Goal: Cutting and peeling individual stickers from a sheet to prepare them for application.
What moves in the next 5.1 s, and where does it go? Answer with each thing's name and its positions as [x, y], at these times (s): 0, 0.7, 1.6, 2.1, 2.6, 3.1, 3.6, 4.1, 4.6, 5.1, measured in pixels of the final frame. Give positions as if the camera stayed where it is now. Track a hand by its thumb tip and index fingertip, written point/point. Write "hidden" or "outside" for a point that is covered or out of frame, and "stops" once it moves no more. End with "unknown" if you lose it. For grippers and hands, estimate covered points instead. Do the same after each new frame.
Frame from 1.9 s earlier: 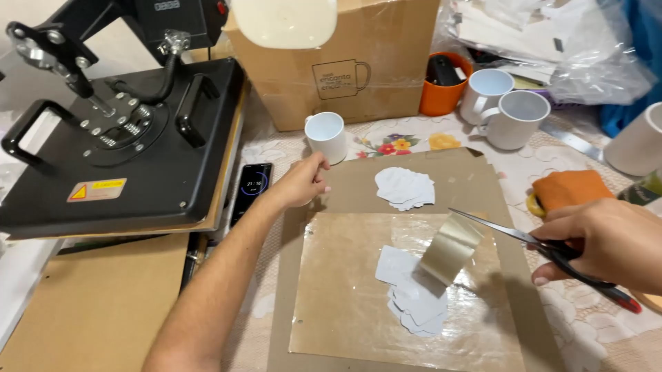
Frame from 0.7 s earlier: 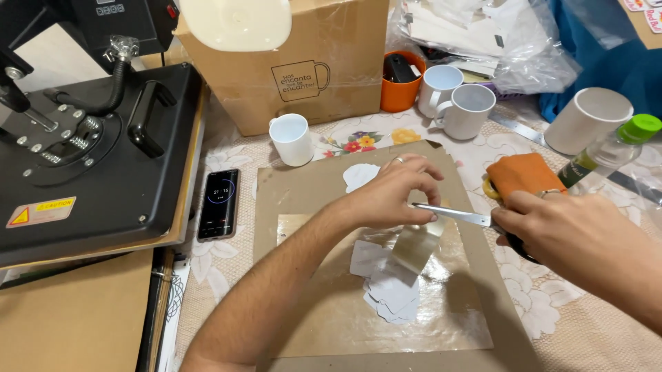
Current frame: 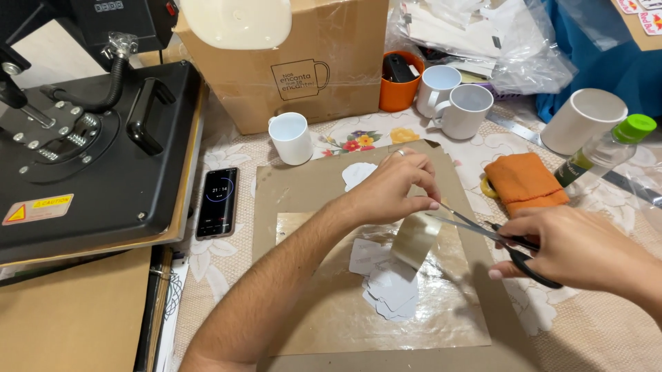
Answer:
black-handled scissors: [501, 240] [489, 234] [525, 232] [448, 240] [460, 241] [505, 220] [498, 205] [496, 203] [497, 200] [494, 188]
roll of clear packing tape: [415, 241] [416, 241] [420, 240] [419, 231] [425, 228] [420, 222] stops
left hand: [437, 207]/[438, 206] [438, 204]/[437, 205] [428, 208]/[448, 148] [433, 199]/[437, 132] [443, 199]/[459, 115] [450, 183]/[462, 100] [447, 181]/[464, 103] [451, 182]/[470, 103] [449, 184]/[448, 88] [439, 182]/[461, 105]
right hand: [489, 275]/[508, 251] [477, 268]/[491, 246] [501, 225]/[514, 212] [415, 244]/[444, 245] [426, 242]/[450, 225] [501, 259]/[506, 231] [490, 242]/[493, 212] [491, 240]/[491, 212] [493, 235]/[492, 206] [519, 201]/[507, 184]

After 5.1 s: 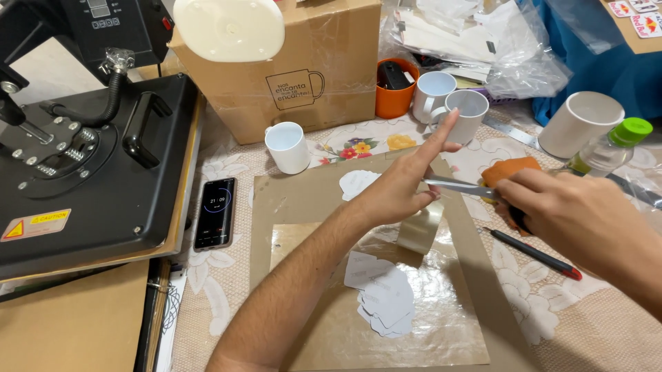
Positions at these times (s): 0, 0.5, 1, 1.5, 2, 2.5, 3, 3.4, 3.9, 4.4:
black-handled scissors: [492, 194] [494, 217] [489, 215] [489, 216] [491, 216] [494, 216] [495, 219] [492, 218] [486, 216] [481, 220]
roll of clear packing tape: [420, 228] [419, 229] [420, 231] [424, 228] [424, 228] [424, 228] [435, 233] [430, 233] [427, 230] [423, 230]
left hand: [436, 190]/[454, 114] [436, 192]/[447, 109] [438, 192]/[449, 108] [277, 157]/[205, 152] [276, 150]/[211, 148] [262, 143]/[206, 133] [272, 142]/[217, 126] [268, 143]/[208, 128] [294, 161]/[289, 163] [288, 148]/[284, 159]
right hand: [518, 208]/[505, 191] [488, 253]/[502, 231] [487, 252]/[489, 225] [490, 248]/[490, 220] [494, 248]/[494, 221] [495, 246]/[491, 214] [495, 248]/[494, 219] [492, 249]/[491, 218] [485, 246]/[487, 220] [479, 249]/[483, 226]

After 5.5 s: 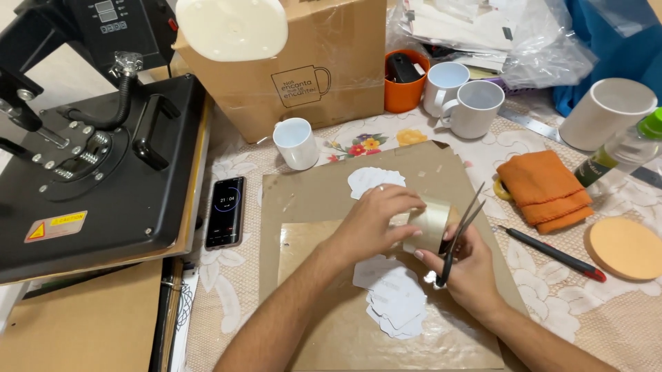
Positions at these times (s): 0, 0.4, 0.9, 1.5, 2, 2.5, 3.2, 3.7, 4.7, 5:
black-handled scissors: [455, 237] [440, 272] [434, 285] [435, 289] [442, 291] [449, 269] [461, 242] [470, 247] [543, 202] [542, 199]
roll of clear packing tape: [431, 227] [447, 222] [452, 231] [447, 233] [441, 237] [429, 239] [426, 235] [438, 261] [430, 248] [431, 244]
left hand: [421, 234]/[422, 211] [414, 235]/[438, 227] [406, 253]/[421, 253] [412, 240]/[414, 244] [407, 247]/[410, 256] [411, 222]/[419, 221] [398, 179]/[413, 181] [439, 239]/[472, 201] [449, 178]/[466, 183] [456, 167]/[474, 177]
right hand: [419, 254]/[446, 241] [457, 263]/[442, 264] [445, 264]/[438, 275] [455, 270]/[438, 279] [443, 283]/[443, 282] [425, 281]/[438, 266] [422, 257]/[452, 243] [438, 251]/[470, 244] [545, 253]/[533, 210] [538, 247]/[523, 204]

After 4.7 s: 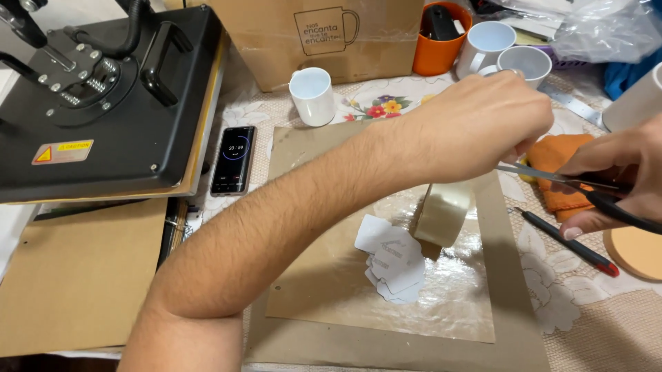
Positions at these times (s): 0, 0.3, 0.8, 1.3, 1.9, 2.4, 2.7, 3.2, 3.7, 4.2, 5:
black-handled scissors: [574, 182] [574, 179] [577, 180] [563, 173] [608, 181] [560, 187] [557, 186] [556, 186] [553, 182] [575, 170] [542, 193]
piece of clear tape: hidden hidden hidden hidden hidden hidden [546, 75] [550, 73] [557, 61] [549, 53] [554, 48]
left hand: [478, 142]/[496, 149] [487, 130]/[506, 143] [488, 133]/[506, 142] [483, 167]/[548, 112] [476, 159]/[538, 80] [467, 152]/[538, 80] [471, 150]/[540, 78] [476, 148]/[543, 76] [457, 167]/[540, 66] [460, 150]/[539, 63] [457, 146]/[543, 58]
right hand: [564, 236]/[560, 191] [557, 229]/[550, 183] [565, 225]/[556, 182] [556, 210]/[561, 171] [595, 232]/[614, 183] [543, 237]/[549, 195] [539, 233]/[549, 196] [541, 232]/[548, 196] [544, 214]/[550, 174] [564, 187]/[583, 161] [528, 235]/[538, 202]

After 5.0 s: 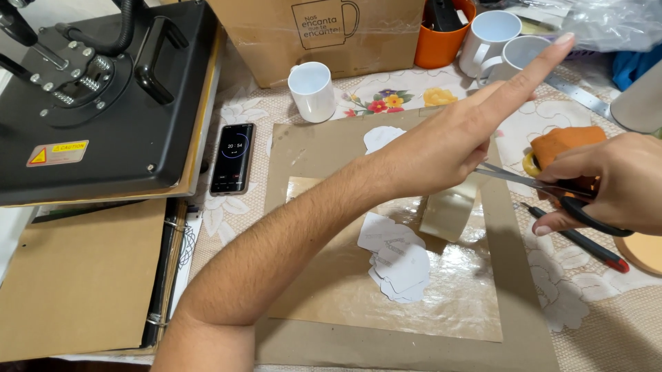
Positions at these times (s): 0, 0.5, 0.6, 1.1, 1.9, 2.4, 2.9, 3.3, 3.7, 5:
black-handled scissors: [550, 188] [551, 188] [552, 186] [548, 182] [513, 197] stops
roll of clear packing tape: [448, 212] [448, 212] [447, 211] [447, 211] [447, 211] [447, 211] [447, 211] [447, 211] [447, 211] [520, 144]
piece of clear tape: [568, 37] [528, 48] [521, 50] [488, 58] [472, 57] [476, 56] [474, 57] [474, 59] [476, 59] [277, 45]
left hand: [463, 141]/[557, 48] [464, 139]/[557, 37] [466, 145]/[552, 28] [446, 159]/[487, 69] [446, 153]/[469, 75] [450, 153]/[476, 73] [450, 155]/[472, 72] [449, 157]/[472, 74] [449, 157]/[475, 75] [388, 200]/[273, 69]
right hand: [535, 231]/[545, 197] [542, 225]/[549, 192] [540, 220]/[548, 189] [542, 196]/[554, 185] [506, 194]/[509, 184] [494, 171]/[510, 170] [495, 167]/[511, 168] [494, 168]/[497, 166] [498, 166]/[521, 141] [509, 167]/[513, 158]

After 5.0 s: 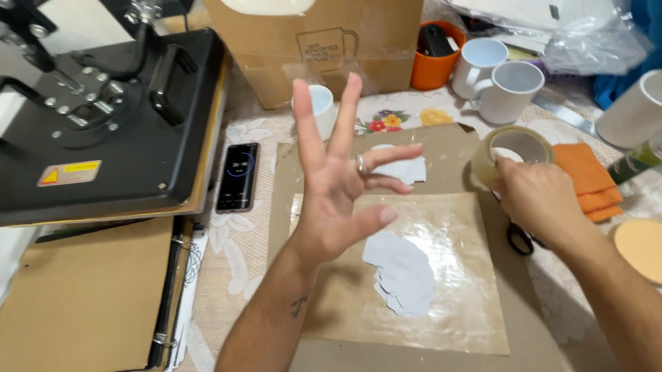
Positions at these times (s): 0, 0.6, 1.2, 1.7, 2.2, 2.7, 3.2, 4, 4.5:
roll of clear packing tape: [513, 159] [497, 152] stops
piece of clear tape: [299, 76] [189, 76] outside outside [28, 79] [144, 51] [96, 131] [193, 106] [330, 126]
piece of clear tape: [354, 68] [255, 48] [113, 60] [93, 93] [181, 67] [270, 76] [334, 96] hidden hidden
left hand: [398, 211]/[294, 96] [302, 201]/[176, 101] [182, 169]/[4, 166] [178, 191]/[48, 135] [201, 183]/[40, 119] [239, 165]/[151, 75] [142, 182]/[86, 164] [187, 151]/[196, 118] [301, 165]/[323, 142]
right hand: [504, 182]/[507, 172] [345, 137]/[341, 120] [332, 117]/[342, 129] [333, 107]/[341, 114] [327, 87]/[345, 88] [299, 104]/[299, 106] [333, 91]/[346, 99] [325, 74]/[340, 79] [363, 168]/[358, 149]

